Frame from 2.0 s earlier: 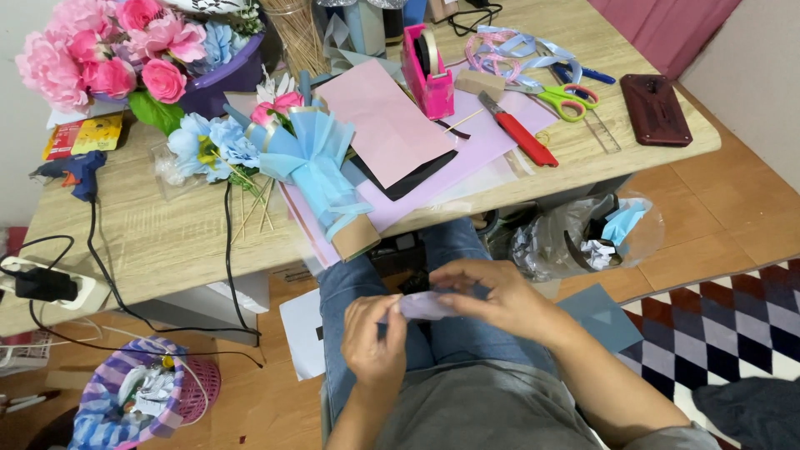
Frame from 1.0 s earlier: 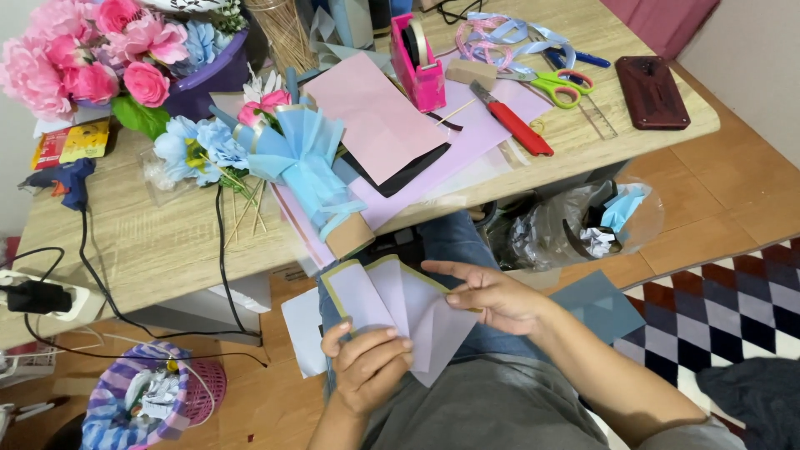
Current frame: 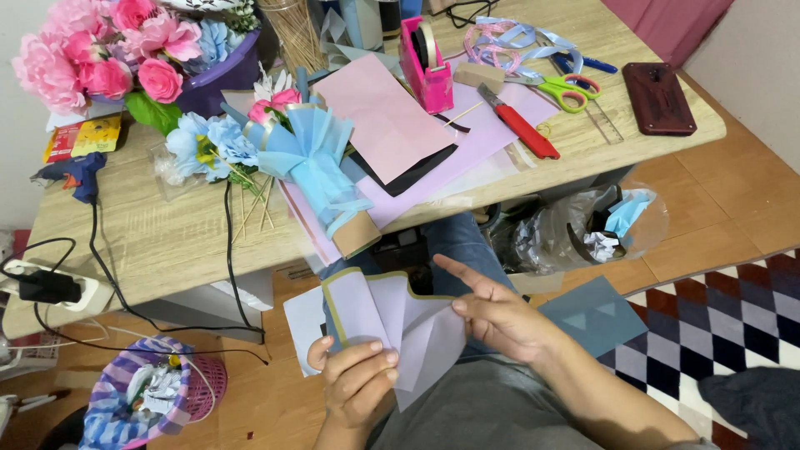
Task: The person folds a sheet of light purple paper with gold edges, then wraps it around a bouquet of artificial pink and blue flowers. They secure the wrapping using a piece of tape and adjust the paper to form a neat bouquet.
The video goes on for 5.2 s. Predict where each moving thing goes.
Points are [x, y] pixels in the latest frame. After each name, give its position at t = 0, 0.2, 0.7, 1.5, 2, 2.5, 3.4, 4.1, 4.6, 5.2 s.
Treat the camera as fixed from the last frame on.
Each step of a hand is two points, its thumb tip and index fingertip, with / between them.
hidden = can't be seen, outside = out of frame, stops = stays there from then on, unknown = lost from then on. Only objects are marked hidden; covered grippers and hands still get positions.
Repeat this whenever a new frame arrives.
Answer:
light purple paper with gold edges: [395, 328] [404, 324] [422, 311] [421, 316] [419, 318] [422, 303] [415, 299] [433, 301] [430, 313] [441, 323]
left hand: [383, 359]/[393, 375] [376, 368]/[392, 374] [366, 312]/[366, 302] [368, 315]/[368, 304] [371, 310]/[372, 301] [376, 294]/[380, 291] [368, 290]/[371, 284] [398, 272]/[398, 265] [419, 269]/[408, 263] [423, 289]/[420, 256]
right hand: [454, 304]/[436, 259] [464, 298]/[451, 244] [472, 273]/[465, 259] [449, 309]/[441, 297] [449, 311]/[440, 303] [459, 290]/[452, 292] [456, 293]/[461, 297] [452, 270]/[446, 226] [423, 272]/[425, 267] [423, 288]/[424, 279]

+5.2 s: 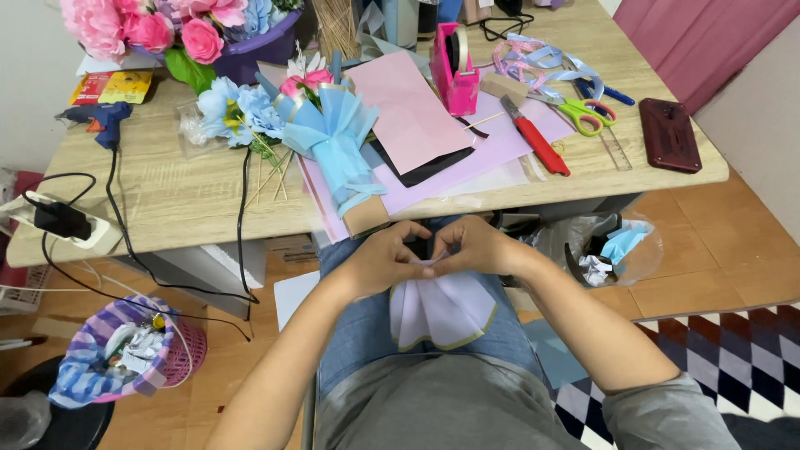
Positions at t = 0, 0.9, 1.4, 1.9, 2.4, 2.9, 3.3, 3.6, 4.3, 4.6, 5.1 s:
light purple paper with gold edges: [440, 309] [419, 305] [419, 294] [417, 294] [408, 255] [403, 203] [396, 197] [392, 198] [453, 242] [447, 253] [408, 245]
pink rose bouquet in blue wrapping: [328, 140] [328, 140] [328, 140] [328, 140] [328, 140] [328, 140] [328, 140] [328, 140] [329, 136] [336, 135] [333, 98]
left hand: [429, 273]/[429, 243] [403, 278]/[393, 226] [389, 260]/[392, 252] [392, 257]/[393, 251] [374, 231]/[360, 213] [435, 270]/[404, 236] [422, 251]/[405, 231] [411, 250]/[400, 235] [328, 164]/[309, 170] [349, 155]/[325, 165] [343, 155]/[326, 143]
right hand: [428, 272]/[430, 265] [404, 265]/[404, 260] [395, 255]/[394, 248] [391, 251]/[393, 248] [397, 216]/[401, 215] [438, 166]/[438, 173] [436, 168]/[437, 168] [433, 166]/[433, 167] [470, 196]/[472, 196] [450, 214]/[450, 210] [399, 211]/[401, 205]

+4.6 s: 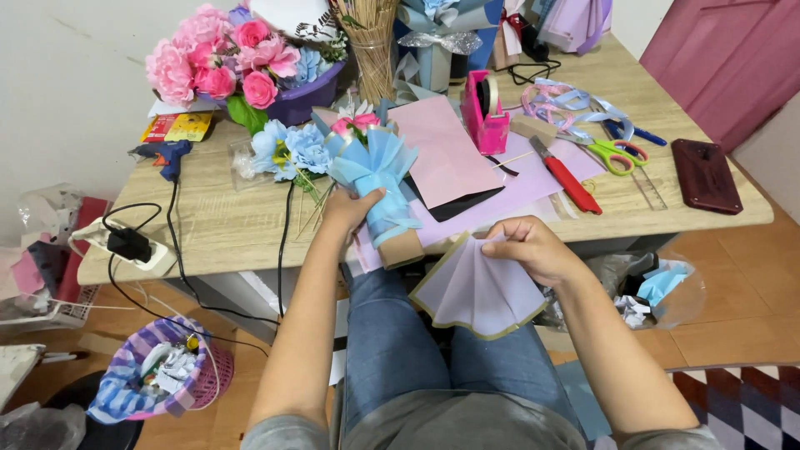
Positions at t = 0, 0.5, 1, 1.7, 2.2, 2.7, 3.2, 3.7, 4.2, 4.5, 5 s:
light purple paper with gold edges: [479, 288] [442, 278] [420, 273] [421, 280] [425, 280] [429, 284] [432, 287] [434, 289] [439, 302] [436, 302] [406, 291]
pink rose bouquet in blue wrapping: [372, 172] [374, 140] [404, 148] [402, 159] [390, 159] [402, 167] [401, 173] [394, 177] [406, 193] [400, 196] [353, 182]
left hand: [385, 191]/[361, 200] [382, 192]/[365, 180] [403, 222]/[392, 197] [423, 234]/[394, 195] [417, 230]/[393, 197] [418, 239]/[396, 208] [420, 238]/[397, 216] [417, 242]/[396, 218] [425, 253]/[409, 228] [421, 257]/[406, 233] [375, 255]/[363, 238]
right hand: [482, 249]/[482, 245] [435, 245]/[436, 240] [417, 224]/[417, 220] [418, 230]/[424, 229] [422, 238]/[429, 230] [425, 240]/[449, 226] [426, 243]/[449, 227] [439, 246]/[453, 224] [445, 247]/[456, 250] [443, 256]/[448, 254] [529, 143]/[530, 143]

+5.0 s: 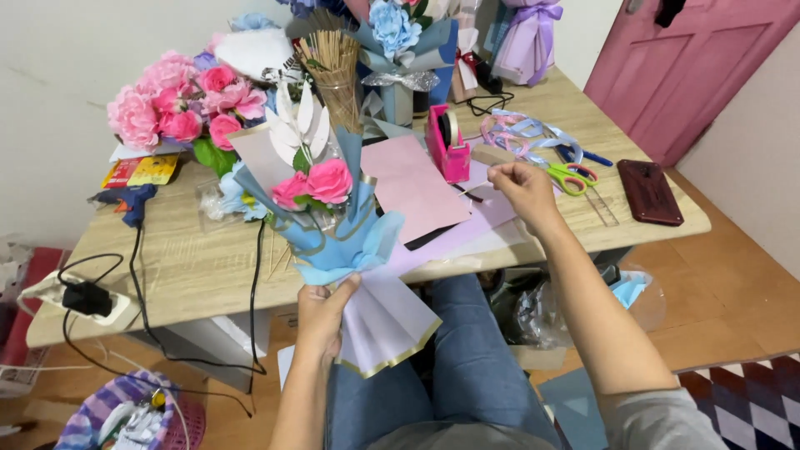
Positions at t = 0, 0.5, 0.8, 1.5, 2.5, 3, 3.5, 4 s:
light purple paper with gold edges: [384, 323] [396, 282] [395, 273] [376, 299] [382, 257] [377, 259] stops
pink rose bouquet in blue wrapping: [325, 219] [344, 187] [340, 184] [307, 214] [335, 165] [342, 165] [341, 160] [345, 158]
pink tape dispenser: [448, 144] [448, 144] [447, 136] [414, 164] [412, 210] stops
left hand: [351, 289]/[338, 273] [375, 239]/[367, 224] [372, 233]/[355, 216] [349, 261]/[323, 236] [366, 214]/[349, 188] [367, 218]/[348, 191] [364, 213]/[346, 186] [360, 215]/[347, 194]
right hand: [490, 173]/[490, 172] [467, 135]/[471, 144] [444, 160]/[467, 152] [443, 191]/[452, 171] [415, 190]/[415, 194] [426, 191]/[424, 196] [440, 192]/[441, 193] [459, 198]/[460, 195]

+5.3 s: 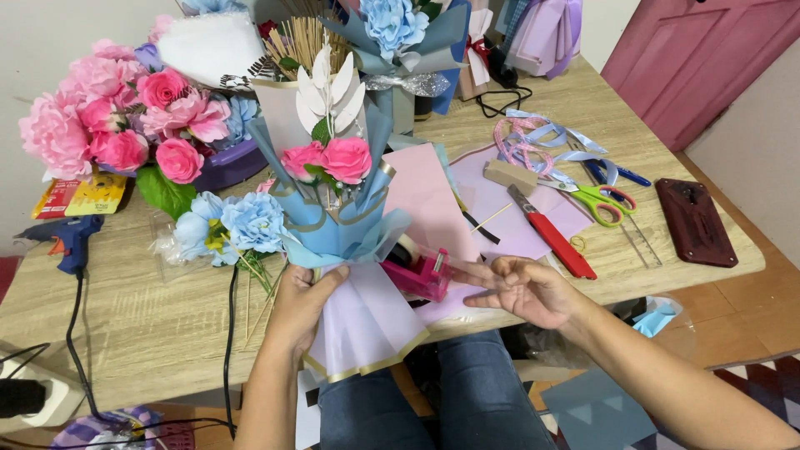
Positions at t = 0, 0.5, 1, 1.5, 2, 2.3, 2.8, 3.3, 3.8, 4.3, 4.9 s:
light purple paper with gold edges: [364, 325] [392, 404] [366, 340] [356, 309] [358, 308] [362, 309] [364, 305] [364, 305] [382, 333] [464, 395] outside
pink rose bouquet in blue wrapping: [332, 198] [345, 245] [319, 194] [331, 166] [335, 168] [339, 168] [342, 167] [345, 168] [319, 194] [381, 268] [368, 308]
piece of clear tape: [465, 271] [493, 260] [489, 285] [485, 288] [486, 286] [490, 288] [485, 297] [489, 278] [555, 281] [528, 362] outside
left hand: [347, 270]/[335, 242] [368, 337]/[351, 294] [356, 268]/[339, 250] [346, 261]/[343, 246] [345, 262]/[341, 240] [348, 262]/[343, 238] [352, 247]/[347, 220] [353, 247]/[347, 218] [354, 274]/[332, 235] [423, 346]/[400, 315] [438, 356]/[417, 340]
right hand: [507, 280]/[507, 275] [511, 262]/[507, 267] [489, 287]/[501, 297] [483, 297]/[494, 300] [488, 287]/[502, 293] [493, 290]/[505, 296] [485, 306]/[497, 308] [486, 286]/[501, 291] [559, 298]/[575, 289] [539, 401]/[572, 381] outside

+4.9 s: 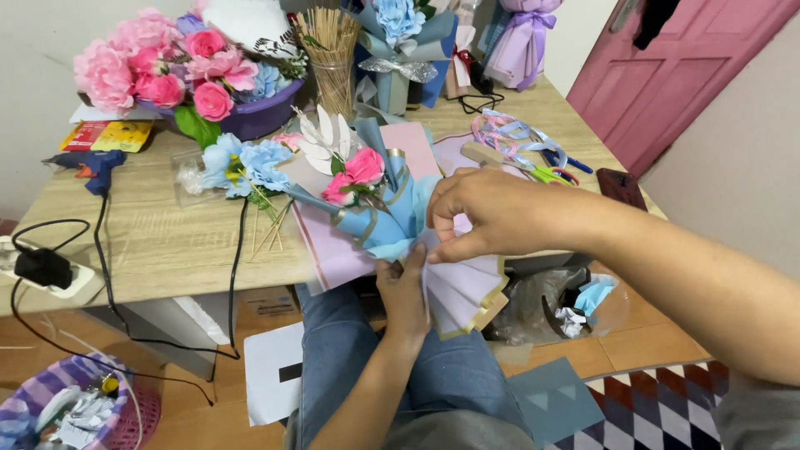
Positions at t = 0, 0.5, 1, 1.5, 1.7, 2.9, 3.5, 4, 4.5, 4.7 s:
light purple paper with gold edges: [462, 290] [463, 292] [460, 294] [460, 296] [459, 297] [460, 305] [450, 312] [446, 319] [439, 327] [436, 329]
pink rose bouquet in blue wrapping: [375, 200] [362, 203] [357, 208] [360, 207] [359, 206] [371, 198] [387, 205] [398, 211] stops
piece of clear tape: [429, 244] [404, 260] [405, 255] [408, 252] [407, 252] [414, 252] hidden hidden hidden hidden
left hand: [426, 236]/[409, 233] [432, 244]/[403, 230] [424, 245]/[399, 232] [425, 243]/[399, 233] [424, 246]/[398, 233] [426, 259]/[396, 237] [415, 277]/[391, 255] [412, 278]/[398, 269] [411, 283]/[395, 262] [409, 281]/[394, 262]
right hand: [431, 262]/[458, 250] [412, 270]/[427, 266] [409, 263]/[420, 256] [412, 258]/[429, 247] [412, 258]/[432, 249] [419, 254]/[438, 246] [435, 263]/[438, 258] [445, 270]/[442, 265] [446, 277]/[449, 261] [448, 277]/[454, 263]

